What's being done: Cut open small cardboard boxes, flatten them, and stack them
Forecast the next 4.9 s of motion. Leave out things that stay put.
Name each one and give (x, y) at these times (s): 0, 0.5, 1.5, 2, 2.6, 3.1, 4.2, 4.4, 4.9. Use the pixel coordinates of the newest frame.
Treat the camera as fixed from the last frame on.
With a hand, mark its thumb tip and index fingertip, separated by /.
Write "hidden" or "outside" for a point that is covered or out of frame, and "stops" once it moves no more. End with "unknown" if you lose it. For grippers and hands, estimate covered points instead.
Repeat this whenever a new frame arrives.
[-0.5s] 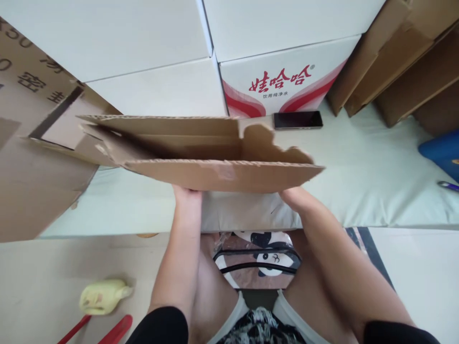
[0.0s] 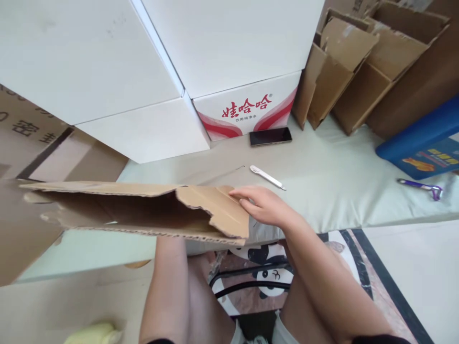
small brown taped cardboard box: (143, 210) (152, 185) outside (369, 77) (324, 67) (323, 82) hidden hidden hidden
small brown taped cardboard box: (82, 162) (82, 162) (82, 162) (82, 162) (82, 162) (82, 162) (14, 243) (37, 229) (128, 197)
flattened brown cardboard box: (337, 72) (337, 72) (333, 57) (324, 65) (311, 77) (311, 77) hidden hidden hidden
right hand: (241, 201)/(226, 197) (250, 200)/(239, 190) (384, 134)/(384, 133) (338, 132)/(333, 128) (310, 112)/(317, 102) (310, 119)/(316, 111) (21, 237)/outside (42, 222)/(8, 215) (165, 187)/(172, 188)

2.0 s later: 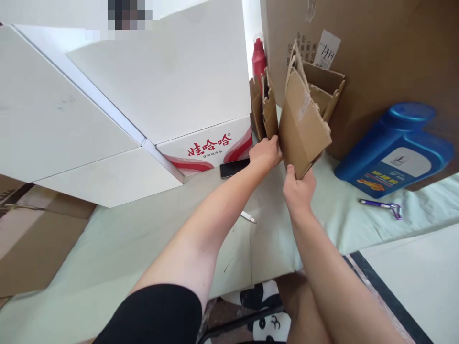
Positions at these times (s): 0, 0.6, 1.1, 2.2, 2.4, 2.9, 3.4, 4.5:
small brown taped cardboard box: (303, 119) (274, 109) (277, 119) hidden hidden hidden hidden hidden
small brown taped cardboard box: (39, 241) (39, 241) (39, 241) outside (7, 287) (124, 231) (175, 224) (150, 251)
flattened brown cardboard box: (270, 110) (262, 119) (262, 119) hidden hidden hidden hidden hidden
left hand: (277, 151)/(277, 141) (209, 246)/(206, 259) (179, 243)/(184, 251) (53, 289)/(44, 305) (56, 290)/(51, 305) outside (152, 320)/(152, 339) (85, 309)/(109, 292)
right hand: (291, 166)/(289, 160) (273, 145)/(277, 135) (274, 150)/(279, 142) outside outside (111, 249)/(119, 249) (225, 227)/(210, 231) unknown

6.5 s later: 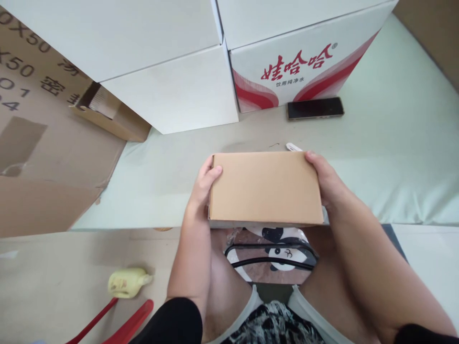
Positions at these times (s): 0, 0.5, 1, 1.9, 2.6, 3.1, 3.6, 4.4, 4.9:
small brown taped cardboard box: (265, 188) (256, 171) (267, 178) (269, 167) (282, 170) (272, 171) stops
white utility knife: (295, 148) hidden hidden hidden (386, 121) (325, 136) (329, 140) (336, 145) (322, 146)
left hand: (221, 165)/(224, 159) (205, 155)/(218, 165) (223, 164)/(220, 166) (252, 206)/(256, 168) (271, 211)/(276, 180) (273, 212)/(279, 183) stops

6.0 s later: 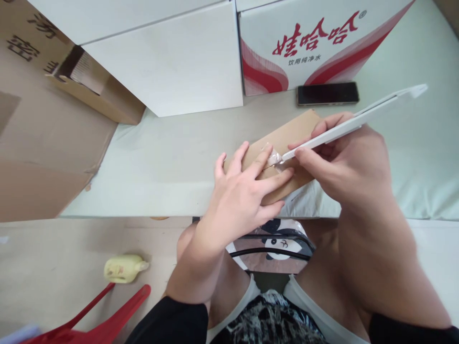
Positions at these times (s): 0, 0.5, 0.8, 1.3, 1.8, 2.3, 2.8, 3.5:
small brown taped cardboard box: (280, 158) (281, 158) (280, 158) (280, 158) (281, 159) (289, 154) (283, 156) (289, 171)
white utility knife: (351, 124) (354, 124) (355, 125) (344, 127) (372, 119) (413, 138) hidden hidden
left hand: (279, 200)/(291, 172) (279, 201)/(290, 173) (278, 200)/(291, 172) (279, 200)/(291, 172) (280, 201)/(292, 173) (274, 183)/(272, 150) (230, 163)/(237, 167) (237, 179)/(247, 176)

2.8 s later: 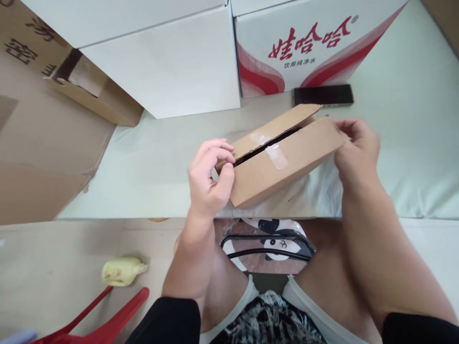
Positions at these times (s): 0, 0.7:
small brown taped cardboard box: (278, 158) (284, 173)
left hand: (226, 164)/(233, 169) (233, 180)/(244, 177)

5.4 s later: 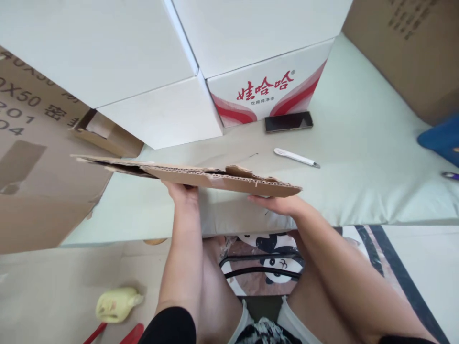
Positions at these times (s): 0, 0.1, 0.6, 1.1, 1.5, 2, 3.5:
small brown taped cardboard box: (197, 178) (200, 161) outside (387, 54) (351, 46) (377, 41) hidden
right hand: (251, 196)/(241, 187) (255, 187)/(249, 181) (392, 122)/(383, 118) (349, 129)/(351, 113) (344, 132)/(343, 116) (347, 131)/(344, 121) (81, 197)/(66, 189)

